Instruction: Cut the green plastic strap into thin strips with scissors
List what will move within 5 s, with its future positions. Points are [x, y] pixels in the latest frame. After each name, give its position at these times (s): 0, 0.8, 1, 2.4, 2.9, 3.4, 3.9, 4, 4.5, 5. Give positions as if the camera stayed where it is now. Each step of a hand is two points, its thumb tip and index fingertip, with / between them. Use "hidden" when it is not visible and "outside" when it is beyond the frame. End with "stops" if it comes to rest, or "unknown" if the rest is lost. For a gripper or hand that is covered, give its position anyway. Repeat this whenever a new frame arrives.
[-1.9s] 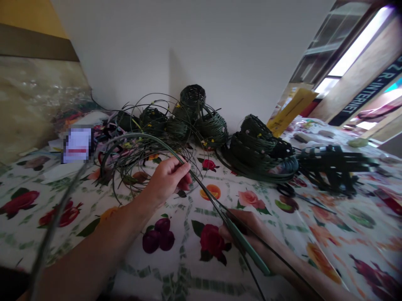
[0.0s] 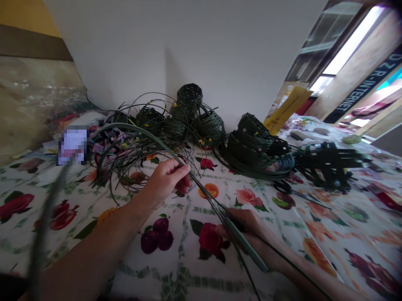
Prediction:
long green plastic strap: [174, 155] [175, 156] [173, 155] [198, 170] [196, 169] [195, 150] [289, 73] [271, 78] [190, 149] [172, 147]
green-handled scissors: [231, 226] [231, 226] [230, 226] [233, 219] [234, 218] [241, 210] [245, 193] [244, 195] [234, 212] [234, 220]
left hand: [193, 166]/[189, 176] [192, 166]/[187, 175] [192, 166]/[187, 176] [217, 194]/[215, 200] [218, 193]/[215, 201] [247, 233]/[248, 230] [230, 205]/[230, 215] [228, 201]/[228, 212] [197, 164]/[188, 162] [184, 154]/[182, 165]
right hand: [221, 230]/[231, 240] [219, 231]/[230, 236] [219, 231]/[232, 237] [220, 217]/[235, 225] [221, 219]/[231, 225] [233, 218]/[234, 224] [247, 184]/[236, 207] [248, 188]/[236, 211] [233, 221]/[237, 229] [225, 228]/[232, 227]

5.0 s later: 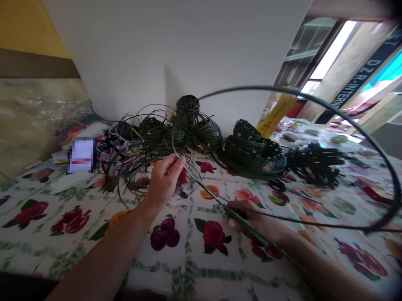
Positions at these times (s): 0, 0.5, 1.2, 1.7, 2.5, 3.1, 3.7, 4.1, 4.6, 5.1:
left hand: [188, 158]/[186, 168] [191, 162]/[186, 165] [191, 164]/[186, 167] [192, 164]/[186, 167] [193, 166]/[188, 172] [193, 167]/[187, 172] [190, 165]/[185, 171] [192, 167]/[187, 173] [193, 167]/[187, 174] [196, 170]/[192, 175]

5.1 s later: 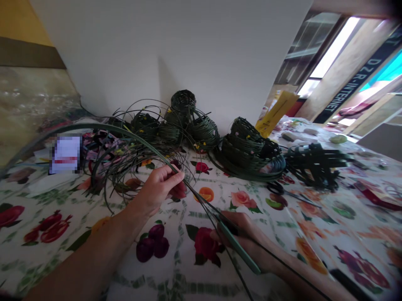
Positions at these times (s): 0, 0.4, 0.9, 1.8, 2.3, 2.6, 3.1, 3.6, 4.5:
long green plastic strap: [167, 161] [167, 161] [162, 159] [162, 159] [164, 161] [164, 161] [160, 160] [163, 161] [158, 159]
left hand: [187, 173]/[183, 179] [187, 174]/[183, 179] [180, 166]/[176, 172] [182, 167]/[177, 175] [183, 170]/[178, 179] [183, 170]/[178, 180] [180, 167]/[174, 175] [184, 170]/[177, 178] [179, 166]/[173, 176]

